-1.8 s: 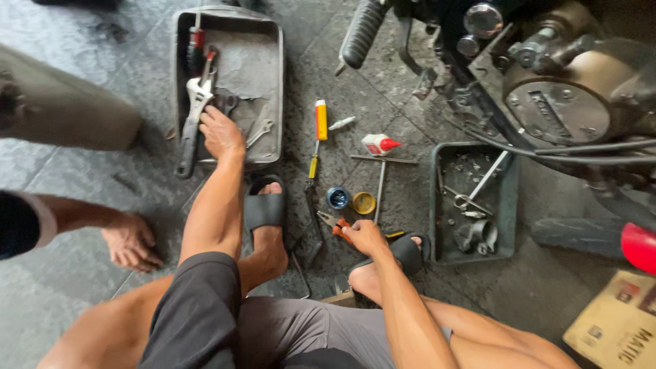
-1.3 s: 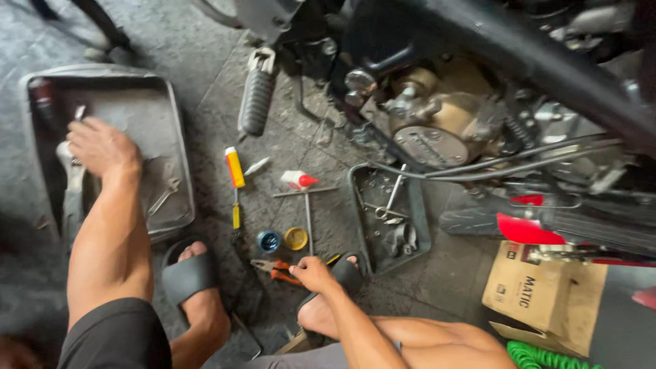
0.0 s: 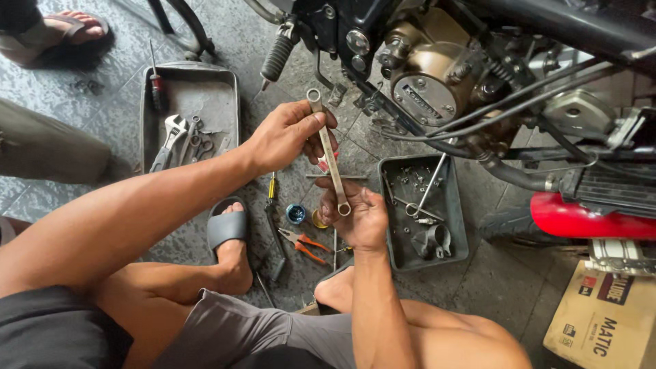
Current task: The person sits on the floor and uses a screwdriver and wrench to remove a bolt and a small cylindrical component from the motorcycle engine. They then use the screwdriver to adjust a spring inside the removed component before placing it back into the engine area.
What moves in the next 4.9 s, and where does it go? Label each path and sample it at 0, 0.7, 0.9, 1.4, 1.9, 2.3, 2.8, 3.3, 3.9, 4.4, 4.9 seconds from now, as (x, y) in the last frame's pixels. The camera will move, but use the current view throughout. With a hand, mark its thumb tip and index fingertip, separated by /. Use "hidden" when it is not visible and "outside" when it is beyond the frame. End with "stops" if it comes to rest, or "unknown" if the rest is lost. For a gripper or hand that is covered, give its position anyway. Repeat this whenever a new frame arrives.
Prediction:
silver ring wrench: (329, 152) (370, 100) (376, 97) (379, 95) (386, 85) (390, 80) (387, 81) (402, 97) (374, 102) (376, 94) (367, 99)
left hand: (321, 115)/(331, 126) (372, 65)/(370, 55) (375, 61)/(379, 54) (380, 60)/(386, 54) (383, 57)/(388, 52) (383, 57)/(387, 53) (383, 55)/(387, 53) (391, 61)/(393, 69) (380, 62)/(385, 55) (382, 61)/(386, 64) (370, 58)/(373, 62)
right hand: (369, 188)/(320, 181) (364, 125)/(373, 102) (368, 118)/(377, 97) (374, 106)/(374, 100) (384, 99)/(377, 99) (388, 94)/(382, 94) (386, 86)/(374, 97) (405, 116)/(396, 135) (385, 105)/(363, 124) (378, 109)/(369, 126) (366, 106)/(353, 124)

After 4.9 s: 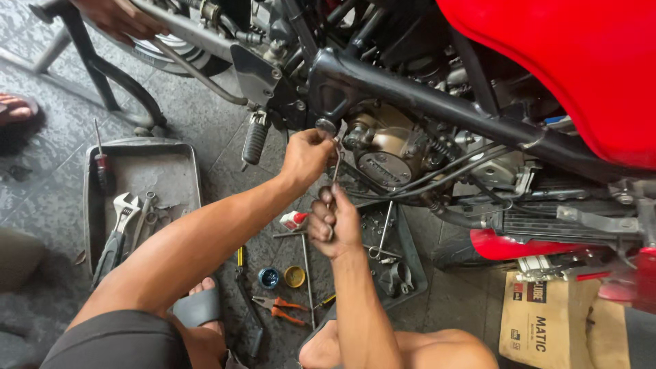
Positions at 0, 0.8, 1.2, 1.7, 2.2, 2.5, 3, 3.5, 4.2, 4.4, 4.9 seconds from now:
silver ring wrench: (336, 174) (343, 172) (337, 173) (344, 170) (334, 233) (318, 282) (326, 251) (330, 214) (322, 259) (321, 258) (321, 253)
left hand: (333, 140)/(335, 142) (343, 136)/(344, 139) (333, 133)/(334, 140) (343, 138)/(346, 139) (346, 128)/(342, 148) (346, 127)/(343, 145) (345, 126)/(341, 142) (344, 124)/(341, 143) (335, 129)/(341, 127) (337, 125)/(339, 127) (337, 137)/(345, 130)
right hand: (337, 182)/(329, 198) (339, 189)/(330, 196) (333, 191)/(319, 192) (332, 190)/(325, 189) (323, 256)/(319, 257) (314, 288)/(310, 294) (321, 256)/(314, 262) (328, 232)/(317, 237) (323, 260)/(322, 260) (335, 223)/(335, 214) (373, 179)/(371, 162)

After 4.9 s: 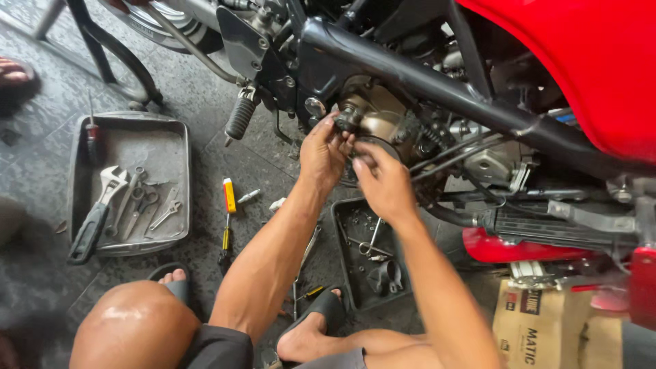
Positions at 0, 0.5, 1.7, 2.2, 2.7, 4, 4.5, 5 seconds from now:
small cylindrical metal engine component: (347, 119) (354, 121) (360, 123) (356, 124) (357, 124) (359, 122) (356, 124) (351, 120)
left hand: (328, 120)/(337, 114) (335, 123)/(344, 118) (343, 116)/(347, 122) (337, 122)/(345, 121) (340, 121)/(346, 122) (344, 112)/(348, 125) (323, 124)/(338, 123) (332, 127)/(340, 123)
right hand: (359, 165)/(360, 148) (398, 241)/(397, 216) (381, 180)/(384, 181) (374, 178)/(376, 177) (373, 175)/(375, 173) (364, 165)/(367, 163) (364, 134)/(374, 118) (363, 122)/(367, 112)

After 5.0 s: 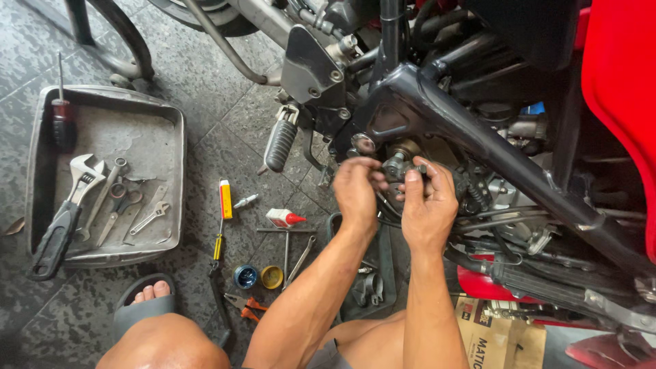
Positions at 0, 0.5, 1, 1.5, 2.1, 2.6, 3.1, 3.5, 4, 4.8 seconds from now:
small cylindrical metal engine component: (400, 168) (396, 168) (396, 169) (396, 168) (386, 223) (323, 275) (322, 264) (214, 280) (209, 283) (143, 307)
yellow-handled screwdriver: (218, 244) (218, 244) (218, 244) (218, 244) (218, 244) (218, 244) (218, 244) (218, 244) (218, 244) (229, 257)
left hand: (367, 160)/(374, 157) (392, 170)/(392, 157) (391, 171)/(389, 160) (366, 141)/(386, 162) (366, 218)/(384, 215) (303, 262)/(328, 286) (303, 231)/(288, 256) (202, 261)/(210, 291) (201, 281)/(208, 276) (160, 316)/(148, 293)
right hand: (411, 172)/(415, 160) (414, 170)/(411, 160) (413, 170)/(407, 164) (409, 168)/(403, 163) (415, 204)/(381, 211) (331, 252)/(312, 250) (319, 255)/(303, 231) (213, 295)/(210, 266) (201, 293)/(201, 276) (236, 262)/(236, 250)

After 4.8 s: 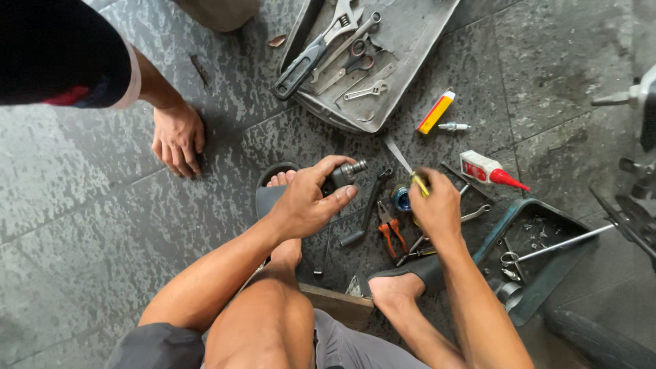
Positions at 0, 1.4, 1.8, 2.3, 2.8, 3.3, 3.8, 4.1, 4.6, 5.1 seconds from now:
small cylindrical metal engine component: (344, 174) (359, 180) (321, 167) (321, 169) (329, 173) (333, 178) (356, 192) (357, 195) (361, 200) (363, 198)
yellow-handled screwdriver: (412, 175) (442, 252) (381, 239) (355, 237) (393, 147) (414, 145) (402, 198) (406, 198) (416, 215) (406, 202)
left hand: (354, 192)/(353, 165) (369, 197)/(363, 171) (327, 176)/(326, 164) (324, 177)/(324, 166) (335, 190)/(334, 167) (340, 196)/(340, 167) (357, 212)/(364, 177) (355, 218)/(363, 181) stops
right hand: (417, 184)/(422, 172) (407, 221)/(407, 207) (360, 222)/(355, 216) (343, 233)/(340, 229) (384, 166)/(390, 166) (385, 159)/(387, 161) (369, 204)/(376, 194) (369, 208)/(377, 197) (371, 212)/(380, 206) (374, 212)/(381, 207)

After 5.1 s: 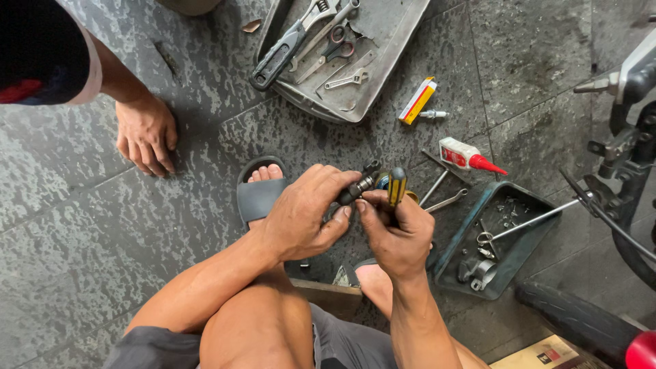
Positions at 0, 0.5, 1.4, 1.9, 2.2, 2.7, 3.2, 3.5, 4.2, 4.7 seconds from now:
small cylindrical metal engine component: (355, 190) (349, 189) (345, 188) (352, 186) (353, 187) (364, 200) (364, 201) (364, 202) (361, 207) (355, 197)
yellow-handled screwdriver: (396, 192) (409, 236) (410, 234) (409, 243) (407, 240) (515, 194) (522, 201) (519, 201) (518, 199) (440, 262)
left hand: (345, 212)/(356, 175) (346, 207)/(355, 171) (332, 175)/(363, 187) (356, 206)/(356, 169) (358, 209)/(359, 171) (364, 219)/(368, 189) (362, 214)/(370, 192) (362, 216)/(370, 194) (363, 224)/(371, 194) (354, 207)/(362, 191)
right hand: (364, 204)/(370, 197) (380, 233)/(386, 222) (380, 240)/(383, 229) (382, 242)/(385, 235) (383, 239)/(386, 232) (487, 212)/(468, 211) (484, 218)/(466, 208) (476, 220)/(461, 209) (473, 215)/(457, 205) (411, 257)/(412, 245)

